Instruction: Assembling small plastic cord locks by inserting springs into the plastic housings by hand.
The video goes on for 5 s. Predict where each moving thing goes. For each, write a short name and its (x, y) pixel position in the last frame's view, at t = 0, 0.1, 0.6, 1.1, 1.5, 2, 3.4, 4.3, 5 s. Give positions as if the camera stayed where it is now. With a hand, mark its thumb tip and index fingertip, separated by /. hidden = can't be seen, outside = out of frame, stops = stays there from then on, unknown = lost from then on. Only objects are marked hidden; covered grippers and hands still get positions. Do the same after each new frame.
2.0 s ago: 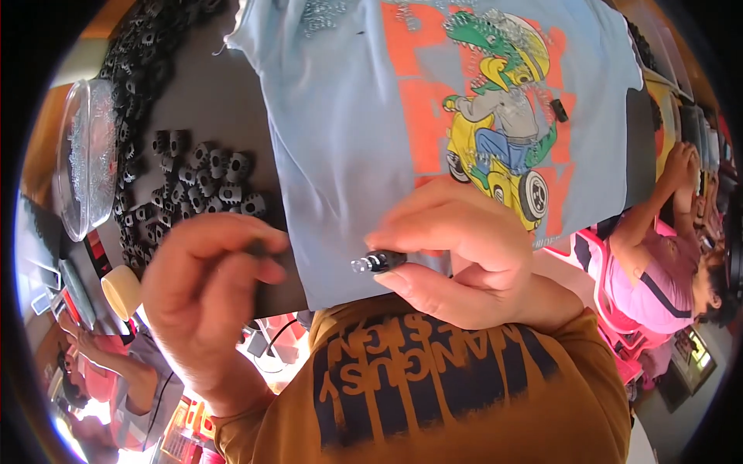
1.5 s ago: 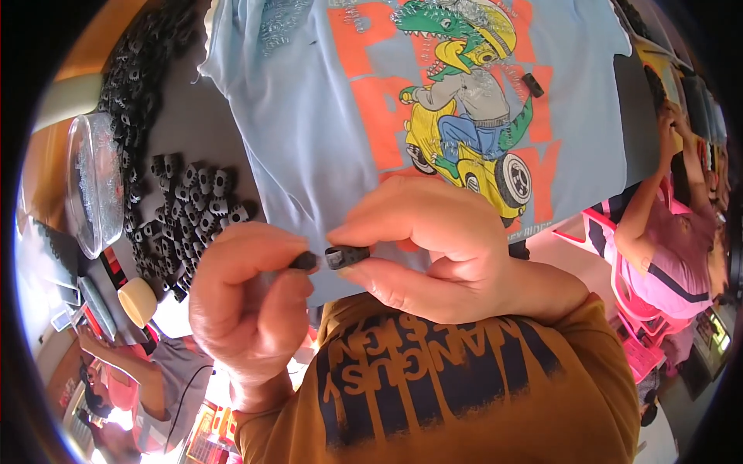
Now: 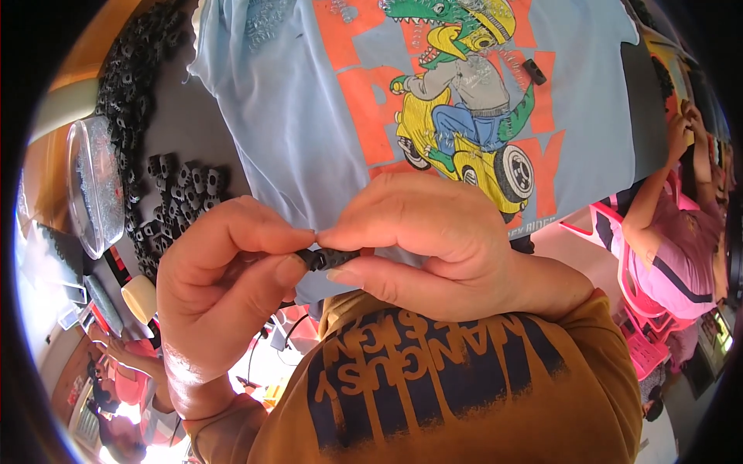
black cord lock housing: (336, 258) (338, 256) (342, 244) (342, 246) (349, 245) (352, 225) (304, 133) hidden hidden
black cord lock plunger: (304, 256) (306, 254) (322, 244) (307, 243) (320, 240) (327, 221) hidden hidden hidden
left hand: (294, 270)/(299, 241) (294, 265)/(297, 239) (304, 259)/(315, 235) (289, 258)/(294, 218) (304, 256)/(308, 227) (338, 247)/(328, 179) (321, 153)/(303, 61) (98, 182)/(99, 158) (146, 223)/(133, 200)
right hand: (347, 275)/(326, 242) (349, 272)/(328, 240) (356, 263)/(339, 233) (352, 268)/(352, 249) (357, 266)/(346, 240) (359, 248)/(348, 236) (384, 211)/(328, 189) (377, 265)/(343, 250) (387, 247)/(362, 231)

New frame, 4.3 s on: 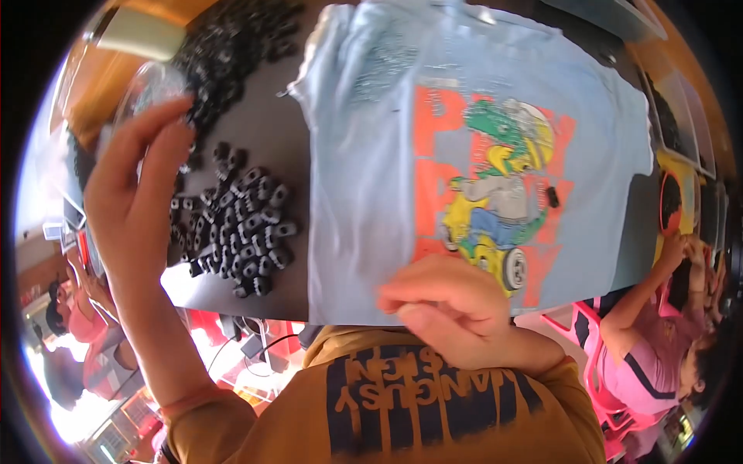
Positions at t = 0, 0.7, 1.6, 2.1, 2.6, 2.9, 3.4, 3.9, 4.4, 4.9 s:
black cord lock housing: hidden hidden hidden hidden hidden hidden hidden (184, 177) (210, 207) (406, 289)
left hand: (172, 137)/(180, 115) (186, 195)/(182, 167) (166, 178)/(168, 154) (144, 211)/(146, 188) (163, 185)/(163, 165) (172, 181)/(174, 165) (171, 179)/(175, 169) (183, 184)/(179, 169) (214, 228)/(198, 211) (366, 291)/(358, 250)
right hand: (404, 313)/(384, 294) (412, 300)/(398, 283) (415, 303)/(402, 287) (414, 307)/(404, 288) (416, 305)/(405, 287) (416, 306)/(405, 289) (418, 301)/(405, 285) (418, 296)/(407, 280) (409, 302)/(399, 280) (404, 305)/(402, 272)

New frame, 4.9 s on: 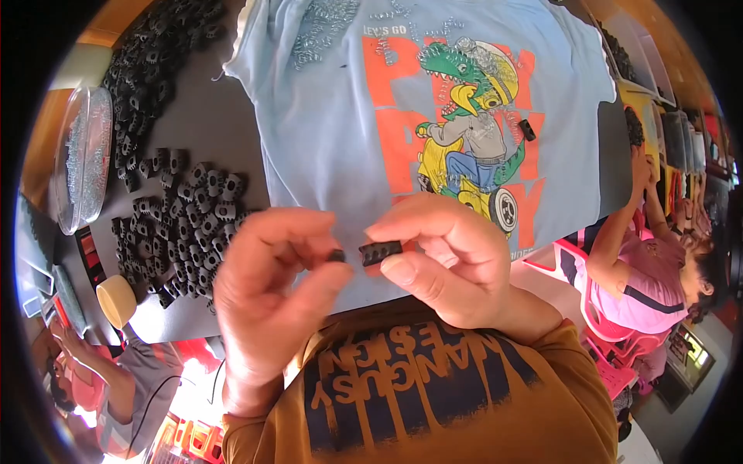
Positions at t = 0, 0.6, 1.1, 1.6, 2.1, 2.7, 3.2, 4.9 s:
black cord lock housing: (381, 252) (369, 259) (383, 269) (373, 262) (397, 256) (406, 260) (385, 295) hidden
black cord lock plunger: (337, 255) hidden hidden hidden hidden (299, 290) hidden hidden
left hand: (339, 266)/(319, 222) (81, 364)/(111, 360) (126, 453)/(140, 438) (137, 428)/(152, 415) (116, 422)/(128, 406) (362, 254)/(345, 217) (389, 73)/(364, 66) (368, 60)/(360, 49)
right hand: (383, 270)/(372, 233) (382, 275)/(357, 243) (376, 295)/(369, 260) (366, 290)/(362, 250) (398, 283)/(383, 238) (422, 282)/(400, 246) (397, 314)/(385, 284) unknown

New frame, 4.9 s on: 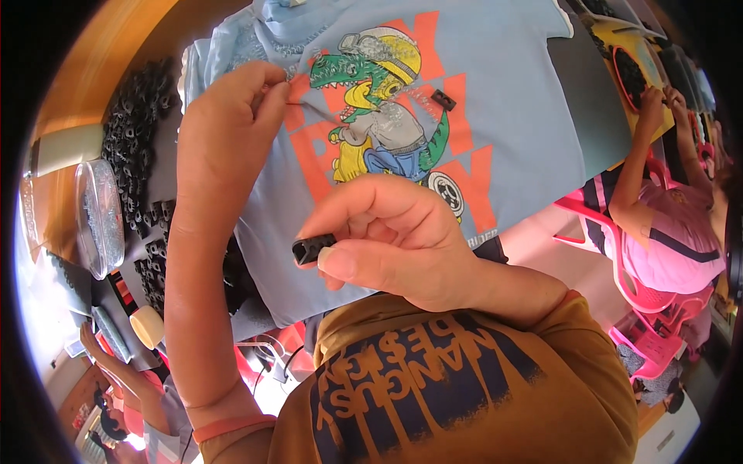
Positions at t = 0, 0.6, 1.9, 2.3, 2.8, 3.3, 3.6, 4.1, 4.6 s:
black cord lock housing: hidden (317, 226) (301, 256) (318, 234) (309, 261) (309, 258) (303, 265) (300, 273) (299, 274)
black cord lock plunger: hidden (198, 243) (212, 266) (239, 315) (251, 297) (275, 259) (283, 261) (239, 277) (274, 276)
small metal spring: hidden (257, 219) (289, 259) (314, 229) (302, 261) (302, 259) (292, 269) (288, 276) hidden
left hand: (280, 90)/(275, 82) (242, 205)/(235, 190) (230, 293)/(231, 226) (262, 309)/(248, 261) (285, 290)/(249, 273) (265, 272)/(285, 229) (275, 269)/(284, 232) (232, 291)/(228, 262) (262, 285)/(254, 265)

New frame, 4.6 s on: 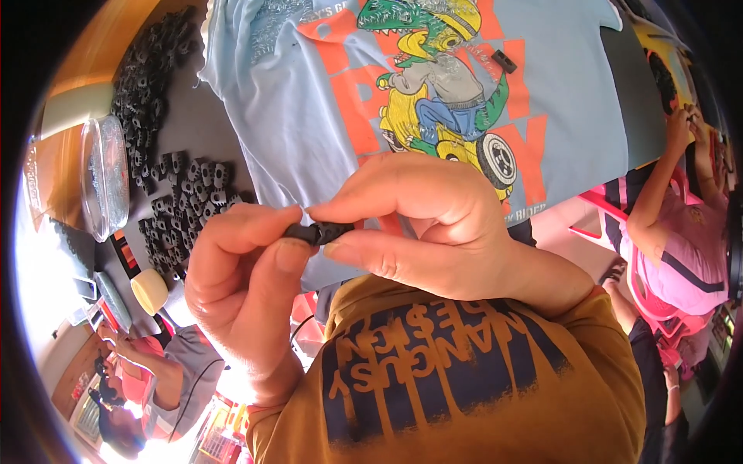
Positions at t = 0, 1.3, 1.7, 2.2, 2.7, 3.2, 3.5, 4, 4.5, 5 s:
black cord lock housing: (332, 232) (343, 201) (324, 217) (256, 103) hidden hidden hidden hidden hidden hidden
light blue dinosaur T-shirt: (403, 75) (403, 75) (403, 75) (403, 75) (403, 75) (403, 75) (408, 79) (411, 71) (411, 66) (407, 53)
black cord lock piece: (504, 61) (504, 61) (504, 61) (504, 61) (504, 61) (504, 61) (504, 61) (520, 51) stops
bunch of small metal springs: (272, 28) (272, 28) (272, 28) (272, 28) (272, 28) (272, 28) (272, 28) (275, 18) (271, 12) (278, 28)
left hand: (285, 243)/(277, 219) (323, 225)/(310, 179) (334, 219)/(298, 169) (301, 128)/(262, 42) unknown
right hand: (344, 257)/(324, 223) (340, 228)/(325, 204) (340, 226)/(330, 212) (348, 225)/(319, 212) (327, 241)/(309, 224) outside outside outside outside unknown

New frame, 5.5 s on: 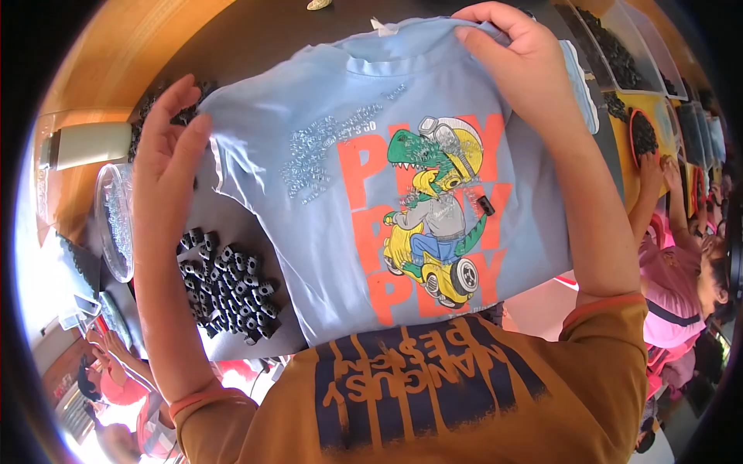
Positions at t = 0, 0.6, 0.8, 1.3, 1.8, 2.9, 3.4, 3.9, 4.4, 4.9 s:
bunch of small metal springs: (311, 153) (314, 151) (332, 154) (328, 151) (334, 152) (377, 129) (373, 124) (362, 168) (451, 191) hidden
left hand: (202, 120)/(198, 95) (227, 164)/(221, 145) (243, 182)/(236, 157) (226, 152)/(219, 124) (361, 71)/(365, 59) (370, 224)/(375, 147) (371, 214)/(376, 141) (370, 196)/(367, 122) (418, 233)/(433, 162) (434, 214)/(472, 172)
right hand: (468, 32)/(461, 28) (461, 30)/(459, 27) (455, 43)/(454, 38) (456, 38)/(458, 34) (472, 18)/(471, 25) (512, 47)/(500, 33) (409, 120)/(385, 70) (408, 109)/(382, 68) (420, 96)/(386, 62) (425, 80)/(402, 66)

